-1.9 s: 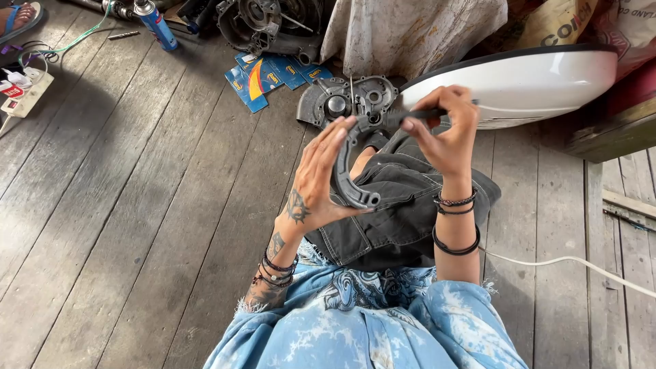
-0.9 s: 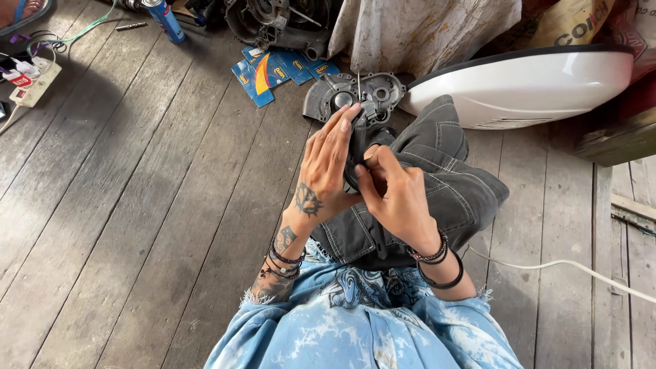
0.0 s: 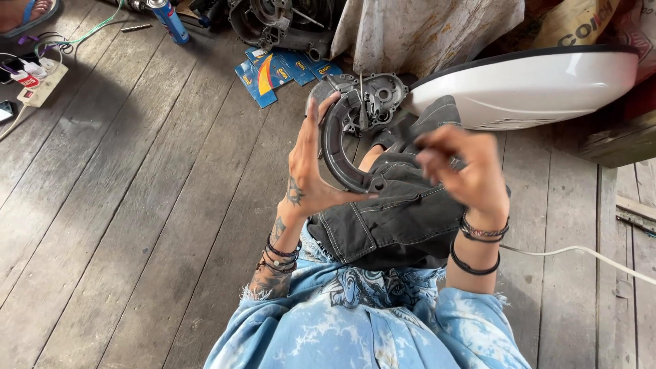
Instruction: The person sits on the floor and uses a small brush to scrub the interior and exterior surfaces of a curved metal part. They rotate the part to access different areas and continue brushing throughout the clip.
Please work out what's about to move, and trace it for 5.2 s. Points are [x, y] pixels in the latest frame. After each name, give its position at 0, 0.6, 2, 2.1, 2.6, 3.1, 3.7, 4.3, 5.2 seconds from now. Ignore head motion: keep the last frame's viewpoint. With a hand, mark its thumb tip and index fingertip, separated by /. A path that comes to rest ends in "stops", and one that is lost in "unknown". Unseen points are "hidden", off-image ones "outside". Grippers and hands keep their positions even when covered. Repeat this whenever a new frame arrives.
curved metal brake shoe: [332, 152] [322, 145] [329, 144] [334, 151] [324, 154] [328, 155] [335, 171] [350, 171] [345, 161]
small black brush: [422, 146] [364, 120] [420, 92] [413, 102] [413, 100] [436, 87] [415, 109] [423, 100] [441, 93]
left hand: [384, 190]/[309, 102] [279, 146]/[335, 95] [298, 178]/[333, 104] [291, 166]/[348, 113] [279, 156]/[345, 122] [298, 189]/[347, 125] [363, 229]/[348, 118] [389, 200]/[355, 126] [379, 194]/[349, 120]
right hand: [416, 156]/[414, 155] [335, 148]/[349, 119] [385, 114]/[407, 96] [375, 128]/[398, 108] [369, 127]/[397, 106] [396, 99]/[422, 89] [392, 133]/[405, 115] [395, 128]/[409, 106] [416, 111]/[429, 93]

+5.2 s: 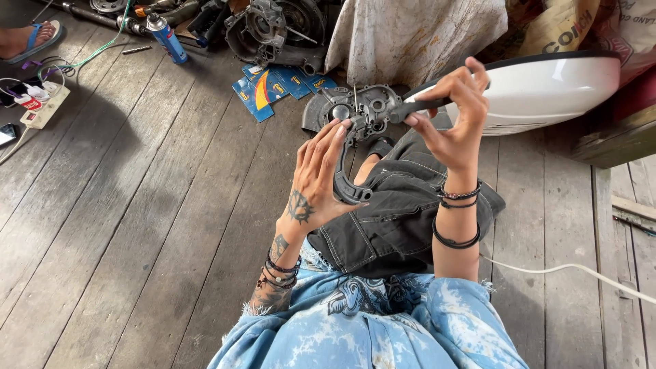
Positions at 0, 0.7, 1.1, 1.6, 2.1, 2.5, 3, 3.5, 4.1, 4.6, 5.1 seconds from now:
curved metal brake shoe: [341, 169] [346, 172] [345, 173] [348, 178] [333, 167] [329, 162] [333, 164] [318, 156] [344, 159] [329, 157] [320, 162]
small black brush: [430, 103] [419, 108] [429, 103] [430, 104] [421, 111] [381, 153] [396, 155] [390, 142] [379, 146] [378, 125] [372, 139]
left hand: [376, 200]/[344, 130] [381, 198]/[343, 130] [381, 205]/[348, 133] [383, 199]/[352, 130] [387, 205]/[316, 127] [377, 190]/[318, 125] [380, 219]/[325, 115] [358, 197]/[323, 115] [334, 156]/[359, 133] [352, 164]/[335, 146] [344, 160]/[329, 136]
right hand: [407, 120]/[419, 103] [361, 150]/[386, 122] [366, 139]/[399, 117] [367, 134]/[398, 116] [410, 126]/[411, 114] [358, 179]/[372, 163] [387, 187]/[388, 166] [372, 178]/[380, 150] [343, 161]/[338, 140] [391, 129]/[366, 115] [346, 155]/[360, 146]

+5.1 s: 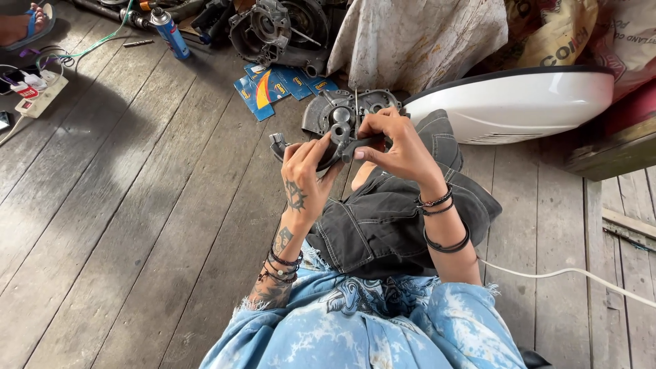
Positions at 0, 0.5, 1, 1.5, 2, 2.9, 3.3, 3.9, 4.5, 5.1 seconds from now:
curved metal brake shoe: [322, 161] [324, 161] [331, 167] [332, 170] [328, 177] [320, 180] [323, 178] [326, 186] [321, 179] [332, 166]
small black brush: [375, 139] [384, 131] [383, 134] [389, 130] [396, 122] [410, 121] [400, 127] [401, 125] [402, 117] [382, 136]
left hand: [346, 160]/[332, 135] [353, 158]/[337, 136] [356, 164]/[341, 142] [355, 168]/[343, 148] [326, 155]/[336, 140] [318, 139]/[332, 133] [317, 138]/[333, 137] [320, 142]/[337, 142] [316, 142]/[334, 135] [352, 160]/[342, 149]
right hand: [349, 154]/[362, 146] [359, 139]/[373, 136] [352, 154]/[372, 140] [355, 158]/[373, 139] [363, 161]/[380, 131] [351, 154]/[378, 130] [336, 164]/[366, 137] [341, 165]/[372, 141] [369, 140]/[393, 123] [364, 154]/[376, 144]

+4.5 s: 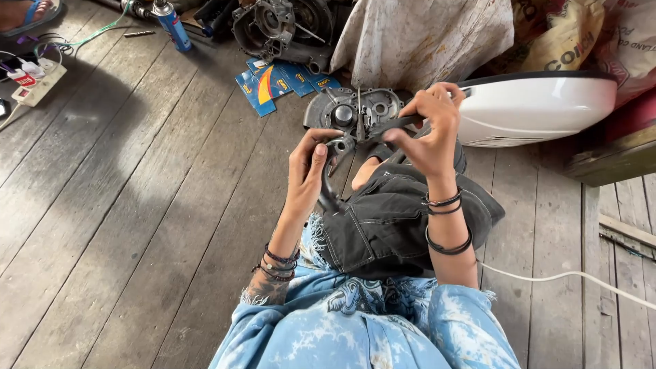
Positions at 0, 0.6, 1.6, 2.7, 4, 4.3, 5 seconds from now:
curved metal brake shoe: [327, 178] [339, 166] [336, 167] [342, 172] [332, 160] [328, 190] [325, 192]
small black brush: [412, 119] [390, 137] [406, 128] [410, 128] [413, 129] [411, 127] [407, 127]
left hand: [324, 141]/[342, 134] [359, 161]/[351, 149] [343, 150]/[352, 144] [348, 153]/[351, 138] [351, 159]/[338, 143] [348, 156]/[342, 145] [343, 149]/[338, 150]
right hand: [378, 141]/[402, 124] [372, 155]/[384, 145] [361, 159]/[389, 137] [367, 162]/[393, 139] [379, 161]/[396, 135] [361, 170]/[388, 142] [350, 163]/[380, 146]

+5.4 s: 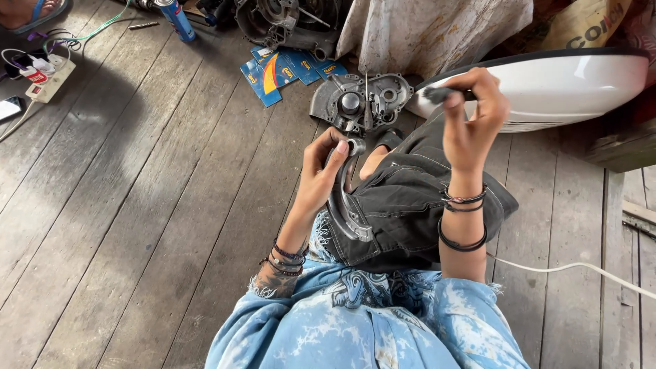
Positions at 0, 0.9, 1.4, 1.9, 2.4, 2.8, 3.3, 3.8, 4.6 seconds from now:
curved metal brake shoe: [339, 197] [337, 154] [336, 152] [339, 154] [341, 154] [340, 152] [340, 150] [338, 150] [344, 154]
small black brush: [451, 94] [416, 113] [418, 110] [414, 111] [403, 126] [415, 114] stops
left hand: [346, 142]/[347, 155] [344, 142]/[352, 129] [343, 142]/[349, 128] [348, 145]/[354, 133] [351, 148]/[355, 134] [351, 149]/[356, 136] [350, 151]/[353, 135] [352, 153]/[351, 134] [350, 150]/[357, 135]
right hand: [445, 99]/[441, 91] [359, 152]/[392, 123] [360, 145]/[395, 120] [358, 153]/[389, 126] [353, 158]/[378, 138] [363, 151]/[393, 125] [355, 158]/[385, 130] [359, 157]/[389, 126] [366, 149]/[392, 127]

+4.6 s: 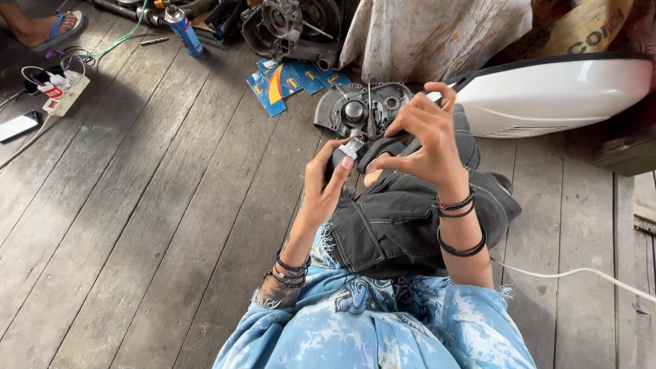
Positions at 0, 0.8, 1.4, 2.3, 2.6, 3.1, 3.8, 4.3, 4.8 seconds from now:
curved metal brake shoe: [343, 162] [342, 168] [355, 176] [373, 141] [365, 147] [364, 151] [363, 154] stops
small black brush: [410, 125] [397, 149] [391, 189] [459, 94] [448, 96] [450, 96] [459, 95] [466, 90] [456, 96]
left hand: [350, 158]/[356, 144] [337, 162]/[352, 131] [358, 175]/[372, 153] [403, 149]/[387, 108] [395, 156]/[381, 108] [388, 151]/[383, 123] [390, 155]/[387, 117] [390, 164]/[389, 128] [389, 158]/[387, 129]
right hand: [364, 157]/[390, 135] [401, 157]/[399, 140] [379, 189]/[387, 184] [445, 81]/[445, 100] [423, 81]/[428, 100] [416, 94]/[422, 112] [430, 89]/[433, 107] [431, 97]/[439, 113] [420, 96]/[427, 110]

